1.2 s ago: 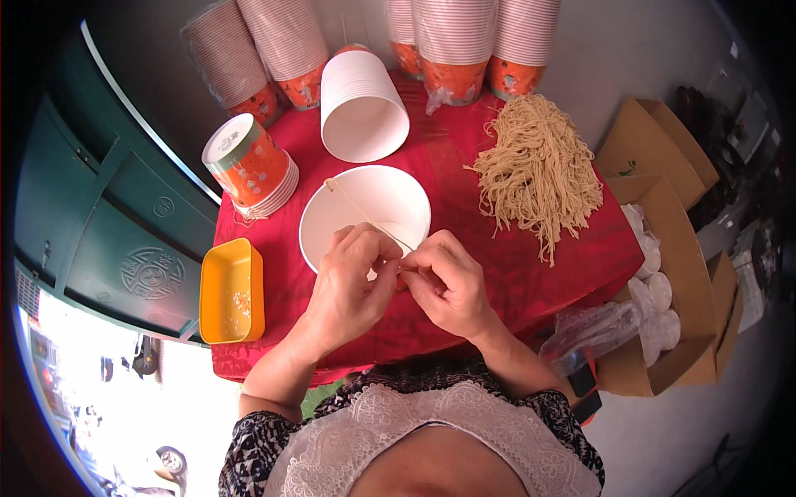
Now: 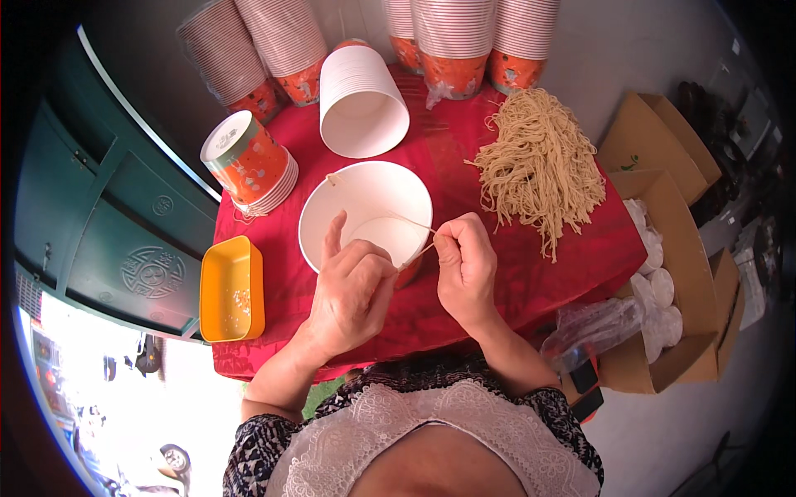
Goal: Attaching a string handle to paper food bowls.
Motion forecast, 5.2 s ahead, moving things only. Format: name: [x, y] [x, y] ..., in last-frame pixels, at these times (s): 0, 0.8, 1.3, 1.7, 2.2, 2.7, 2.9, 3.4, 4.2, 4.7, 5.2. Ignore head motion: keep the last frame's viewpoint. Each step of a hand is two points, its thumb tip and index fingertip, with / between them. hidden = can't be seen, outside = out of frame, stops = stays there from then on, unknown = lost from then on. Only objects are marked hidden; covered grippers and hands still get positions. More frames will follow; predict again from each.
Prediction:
orange Halloween paper bowl: [366, 219] [374, 202] [297, 188] [157, 183] [207, 137] [230, 136] [233, 138] [244, 146] [247, 152] stops
beige string handle: [408, 221] [418, 184] hidden hidden hidden hidden hidden hidden hidden hidden hidden
left hand: [385, 273]/[387, 279] [300, 285]/[284, 270] [263, 277]/[256, 273] [136, 219]/[132, 219] [173, 154]/[167, 151] [203, 148]/[200, 143] [203, 143]/[203, 139] [216, 144]/[219, 142] [219, 151]/[222, 147] [220, 151]/[222, 149] [223, 155]/[223, 154]
right hand: [433, 233]/[440, 236] [416, 242]/[426, 233] [374, 268]/[372, 237] [429, 262]/[422, 247] [432, 270]/[425, 269] [434, 274]/[427, 274] stops

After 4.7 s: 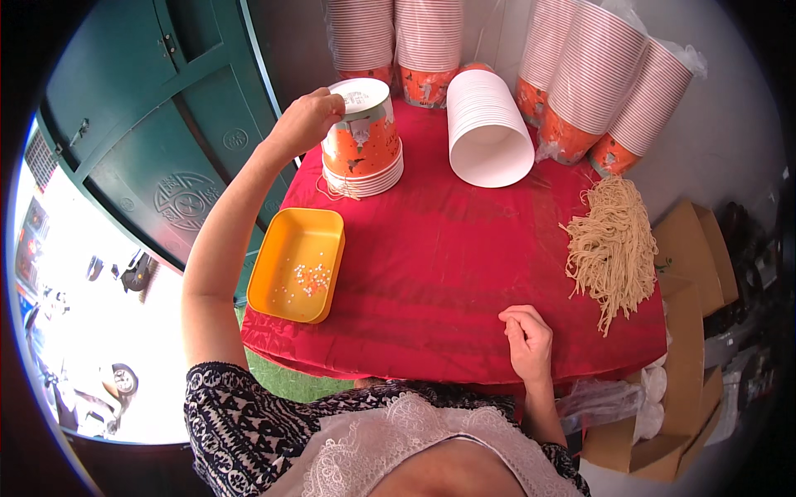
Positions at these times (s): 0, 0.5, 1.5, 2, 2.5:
orange Halloween paper bowl: [490, 154] [490, 154] [484, 153] [486, 157] [502, 182]
left hand: [336, 115]/[339, 114] [338, 120]/[337, 119] [441, 149]/[431, 151] [444, 154]/[440, 155] [462, 184]/[455, 155]
right hand: [511, 320]/[504, 318] [511, 320]/[503, 319] [521, 171]/[532, 159] [523, 159]/[530, 155] [542, 187]/[539, 169]

